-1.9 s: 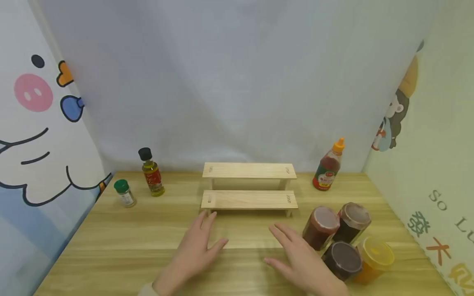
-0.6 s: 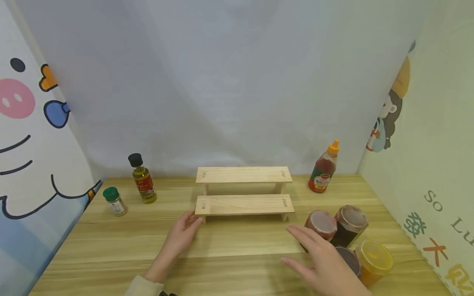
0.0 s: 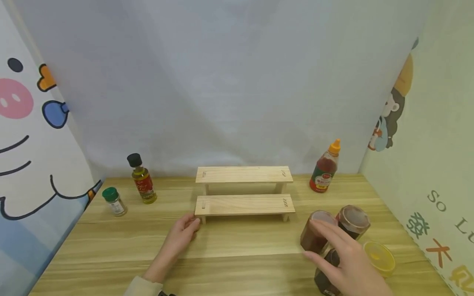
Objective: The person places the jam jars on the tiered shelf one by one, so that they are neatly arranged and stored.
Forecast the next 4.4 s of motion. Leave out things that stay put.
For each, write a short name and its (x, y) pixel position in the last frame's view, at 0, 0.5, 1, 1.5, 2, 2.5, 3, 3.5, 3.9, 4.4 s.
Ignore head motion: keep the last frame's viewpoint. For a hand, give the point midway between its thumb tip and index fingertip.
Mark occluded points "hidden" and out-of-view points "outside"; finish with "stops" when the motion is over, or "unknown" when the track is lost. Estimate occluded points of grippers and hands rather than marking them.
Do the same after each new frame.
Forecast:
right hand: (300, 232) (312, 230) (326, 228) (362, 225) (376, 228) (373, 234) (369, 238) (361, 247) (361, 252) (358, 255)

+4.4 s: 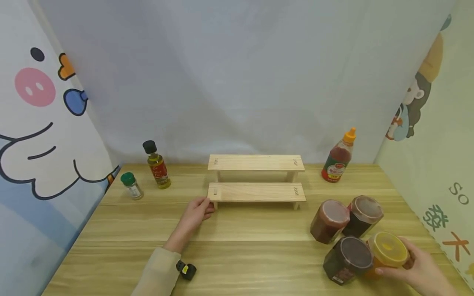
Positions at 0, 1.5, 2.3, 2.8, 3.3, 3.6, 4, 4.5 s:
yellow jam jar: (383, 254) (394, 251) (405, 220) (353, 195) (321, 181) (303, 173) (290, 163) (263, 154)
right hand: (369, 246) (381, 240) (394, 210) (348, 188) (315, 174) (297, 166) (281, 156) (256, 148)

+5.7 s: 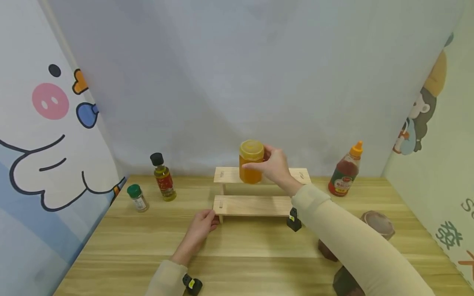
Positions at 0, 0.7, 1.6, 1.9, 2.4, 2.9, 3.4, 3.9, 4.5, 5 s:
right hand: (245, 155) (243, 156) (253, 163) (276, 177) (306, 189) (331, 197) (351, 201) (362, 208) (360, 222) (359, 224)

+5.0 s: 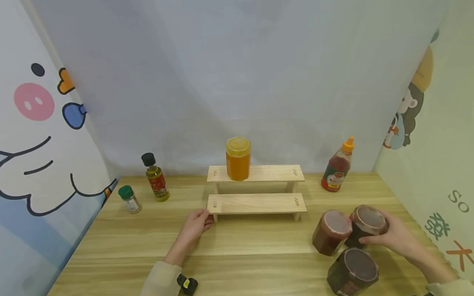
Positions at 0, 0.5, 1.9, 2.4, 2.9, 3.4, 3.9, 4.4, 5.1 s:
dark red jam jar: (365, 226) (365, 223) (328, 168) (302, 158) (286, 158) (279, 159) stops
right hand: (351, 219) (352, 216) (318, 164) (295, 155) (279, 155) (272, 155) (280, 152) (296, 159) (320, 188)

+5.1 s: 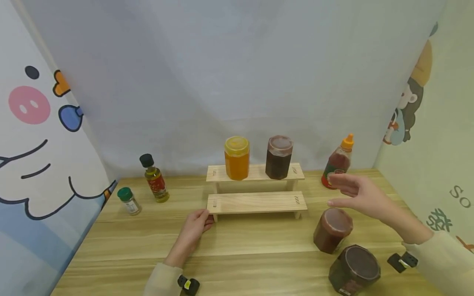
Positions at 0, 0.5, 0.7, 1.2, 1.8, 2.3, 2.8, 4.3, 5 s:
dark purple jam jar: (354, 270) (354, 270) (354, 270) (354, 270) (354, 271) (351, 270) (343, 262) (252, 200) (237, 194)
right hand: (320, 186) (336, 208) (343, 218) (351, 240) (347, 254) (343, 255) (336, 246) (244, 190) (231, 183)

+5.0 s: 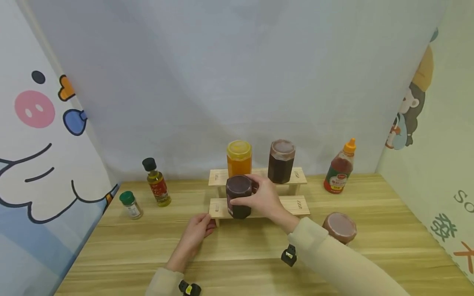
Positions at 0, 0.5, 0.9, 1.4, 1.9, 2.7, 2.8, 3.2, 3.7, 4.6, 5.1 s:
reddish-brown jam jar: (338, 230) (338, 230) (338, 230) (338, 230) (338, 230) (338, 230) (338, 230) (339, 236) (337, 235) (322, 221) (307, 209)
right hand: (234, 187) (235, 187) (246, 193) (271, 205) (306, 208) (328, 219) (328, 220) (328, 224) (327, 222) (312, 208) (298, 197)

